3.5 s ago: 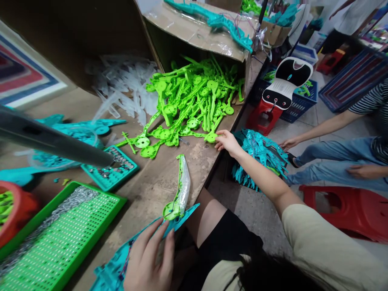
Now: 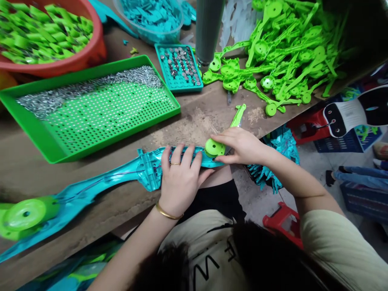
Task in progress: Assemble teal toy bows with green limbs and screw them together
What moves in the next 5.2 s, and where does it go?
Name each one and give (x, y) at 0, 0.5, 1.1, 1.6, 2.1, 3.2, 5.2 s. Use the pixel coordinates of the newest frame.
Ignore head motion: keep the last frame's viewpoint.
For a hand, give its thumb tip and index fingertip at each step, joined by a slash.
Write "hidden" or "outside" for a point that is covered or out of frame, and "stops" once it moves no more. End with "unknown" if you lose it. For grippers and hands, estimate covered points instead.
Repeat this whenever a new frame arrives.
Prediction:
teal bow half with wires and green limbs: (150, 170) (150, 169) (149, 169) (147, 168) (151, 164) (156, 160) (181, 165)
green limb half with disc: (229, 132) (232, 131) (229, 133) (231, 129) (227, 134) (242, 129) (215, 100)
left hand: (211, 169)/(202, 154) (210, 169)/(203, 153) (209, 168)/(202, 154) (221, 165)/(226, 152) (212, 168)/(223, 152) (235, 148)/(228, 148) (175, 117)/(169, 135)
right hand: (217, 159)/(210, 138) (219, 157)/(213, 136) (216, 162)/(209, 140) (225, 149)/(215, 128) (236, 110)/(237, 107) (233, 141)/(231, 134) (282, 48)/(270, 73)

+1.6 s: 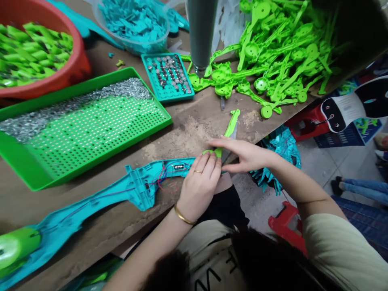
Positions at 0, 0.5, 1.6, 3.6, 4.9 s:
teal bow half with wires and green limbs: (141, 186) (143, 182) (147, 181) (166, 194) (161, 184)
green limb half with disc: (227, 136) (224, 140) (238, 136) (205, 112) (230, 142)
left hand: (219, 174)/(223, 161) (210, 178)/(220, 162) (231, 156)/(225, 156) (160, 138)/(161, 150) (166, 163)/(167, 158)
right hand: (222, 158)/(209, 138) (231, 116)/(232, 112) (229, 151)/(227, 143) (272, 52)/(261, 79) (231, 156)/(233, 154)

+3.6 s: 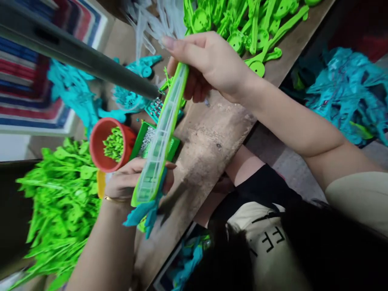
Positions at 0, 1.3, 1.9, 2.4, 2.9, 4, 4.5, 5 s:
teal bow half with wires and green limbs: (149, 209) (182, 188) (187, 183) (186, 191) (184, 194) (189, 185) stops
green limb half with disc: (167, 133) (221, 133) stops
left hand: (144, 171)/(173, 167) (174, 176)/(179, 171) (195, 186)/(196, 181) (194, 198)/(192, 191) (189, 198)/(189, 193) (192, 187)/(197, 181) (195, 189)/(201, 183) (191, 188)/(194, 185)
right hand: (161, 36)/(171, 77) (227, 147)/(232, 142) (191, 176)/(191, 173) (182, 178)/(180, 180) (176, 177)/(179, 172) (187, 181)/(193, 175) (190, 185)/(197, 180) (191, 182)/(190, 181)

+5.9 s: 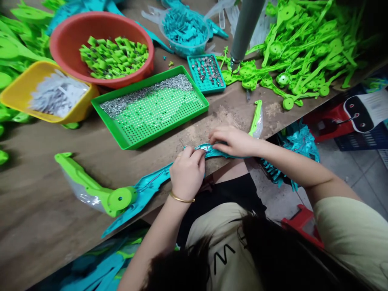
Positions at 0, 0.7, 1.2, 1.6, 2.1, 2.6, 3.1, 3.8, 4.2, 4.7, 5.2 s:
left hand: (204, 154)/(203, 153) (205, 153)/(205, 150) (205, 153)/(207, 150) (202, 154)/(207, 150) (207, 156)/(207, 150) (207, 155)/(207, 150) (206, 155)/(210, 148) stops
right hand: (213, 146)/(210, 146) (210, 147)/(210, 147) (211, 149)/(210, 149) (210, 146)/(211, 148) (227, 146)/(223, 144) (219, 151)/(217, 153) (228, 158)/(221, 154) (231, 147)/(230, 148) (231, 144)/(223, 142) (228, 144)/(228, 144) (230, 147)/(229, 148)

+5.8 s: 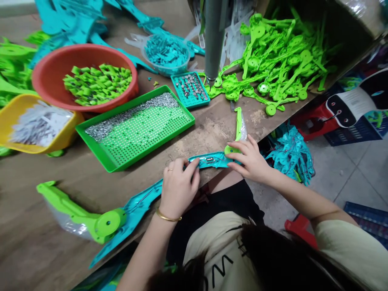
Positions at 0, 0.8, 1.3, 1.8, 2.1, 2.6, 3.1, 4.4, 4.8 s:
teal bow cover shell: hidden hidden hidden hidden hidden hidden hidden (45, 281) (98, 251)
small green peg: hidden hidden hidden hidden (89, 81) outside outside (170, 278) hidden
small green peg: hidden hidden hidden hidden hidden hidden hidden (58, 90) (18, 110)
left hand: (198, 169)/(199, 160) (205, 170)/(205, 158) (61, 87)/(65, 88) unknown
right hand: (227, 166)/(225, 157) (222, 169)/(214, 160) (224, 154)/(216, 151) (137, 108)/(135, 107) (92, 84)/(87, 83) outside outside (71, 100)/(63, 102) (18, 118)/(18, 111)

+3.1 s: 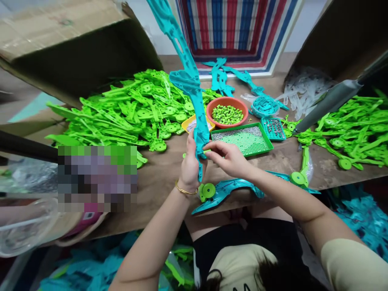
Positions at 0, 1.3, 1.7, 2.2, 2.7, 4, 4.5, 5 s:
teal bow cover shell: (188, 81) (202, 194) (232, 192) (245, 201) (256, 216) (255, 155) (247, 147) (232, 143)
small green peg: (204, 151) (270, 234) hidden hidden hidden hidden hidden hidden
small green peg: hidden (218, 113) (212, 118) (199, 163) (203, 175) hidden hidden hidden
left hand: (189, 136)/(199, 123) (101, 164)/(126, 169) (156, 152)/(178, 155) (170, 156)/(195, 156) (179, 166)/(204, 165) (200, 172)/(204, 170) (217, 192)/(213, 185) (217, 192)/(213, 185)
right hand: (205, 154)/(202, 153) (220, 117)/(215, 118) (211, 121)/(211, 118) (203, 166)/(198, 165) (209, 180)/(203, 180) (279, 163)/(277, 144) (271, 160)/(273, 147) (230, 179)/(227, 178)

